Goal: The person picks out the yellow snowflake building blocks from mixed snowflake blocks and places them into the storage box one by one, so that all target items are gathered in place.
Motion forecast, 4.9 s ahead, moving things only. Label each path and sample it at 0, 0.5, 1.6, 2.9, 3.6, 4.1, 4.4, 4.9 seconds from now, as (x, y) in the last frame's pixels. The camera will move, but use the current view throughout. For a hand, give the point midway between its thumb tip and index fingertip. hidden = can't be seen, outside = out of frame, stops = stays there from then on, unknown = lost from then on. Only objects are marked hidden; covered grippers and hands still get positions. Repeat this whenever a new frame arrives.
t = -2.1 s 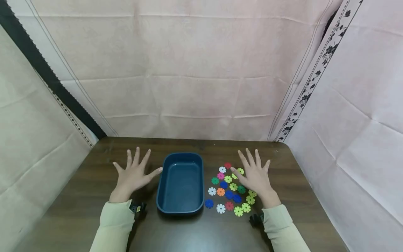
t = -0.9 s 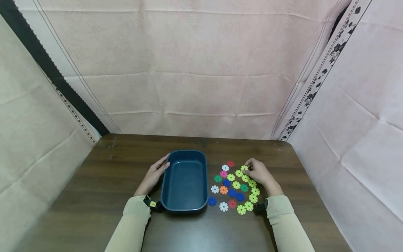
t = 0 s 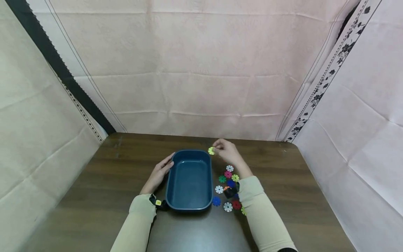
yellow snowflake block: (212, 150) (186, 158) (181, 171) stops
right hand: (212, 148) (185, 155) (188, 153) (242, 172) (243, 172) (244, 171) stops

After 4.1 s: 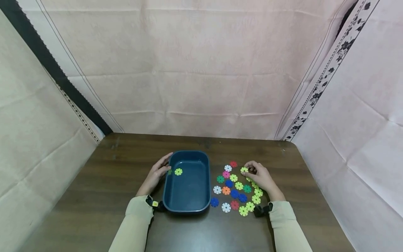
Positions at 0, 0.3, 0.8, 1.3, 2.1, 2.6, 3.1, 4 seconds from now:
yellow snowflake block: (244, 170) (246, 169) (246, 169) (246, 169) (245, 167) (219, 157) (189, 167) (187, 171)
right hand: (242, 171) (244, 169) (244, 168) (244, 167) (243, 166) (218, 156) (186, 164) (184, 166)

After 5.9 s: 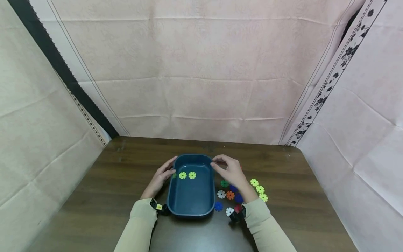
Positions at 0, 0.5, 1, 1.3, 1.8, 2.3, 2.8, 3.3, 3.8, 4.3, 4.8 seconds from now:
yellow snowflake block: (238, 182) (238, 182) (238, 182) (238, 182) (240, 180) (243, 179) (243, 179) (243, 179) (243, 179) (240, 176) (215, 171)
right hand: (211, 163) (257, 174) (244, 180) (238, 182) (239, 182) (243, 177) (244, 177) (244, 178) (243, 177) (240, 175) (213, 169)

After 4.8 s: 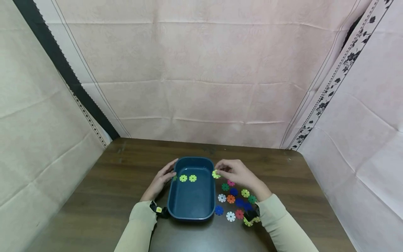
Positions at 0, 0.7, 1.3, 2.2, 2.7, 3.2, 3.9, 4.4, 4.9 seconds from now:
yellow snowflake block: (216, 174) (203, 176) stops
right hand: (214, 172) (199, 174) (195, 170) (199, 180) (214, 175) (255, 178) (253, 186) stops

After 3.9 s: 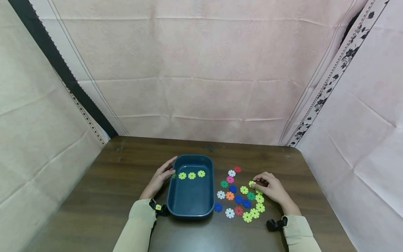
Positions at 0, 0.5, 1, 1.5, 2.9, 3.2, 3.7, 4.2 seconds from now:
yellow snowflake block: (253, 184) (253, 184) (253, 183) (255, 182) (248, 174) (234, 170) (205, 170) (184, 183)
right hand: (252, 183) (251, 184) (251, 184) (252, 182) (246, 174) (232, 170) (203, 172) (180, 182)

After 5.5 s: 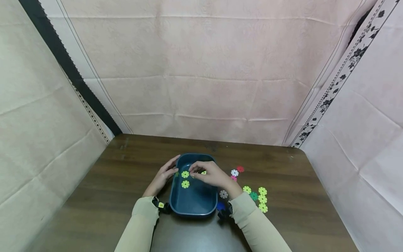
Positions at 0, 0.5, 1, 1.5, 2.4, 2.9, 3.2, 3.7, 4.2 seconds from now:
right hand: (189, 174) (194, 174) (199, 174) (212, 172) (244, 177) (262, 178) (262, 180) (263, 188) (260, 192)

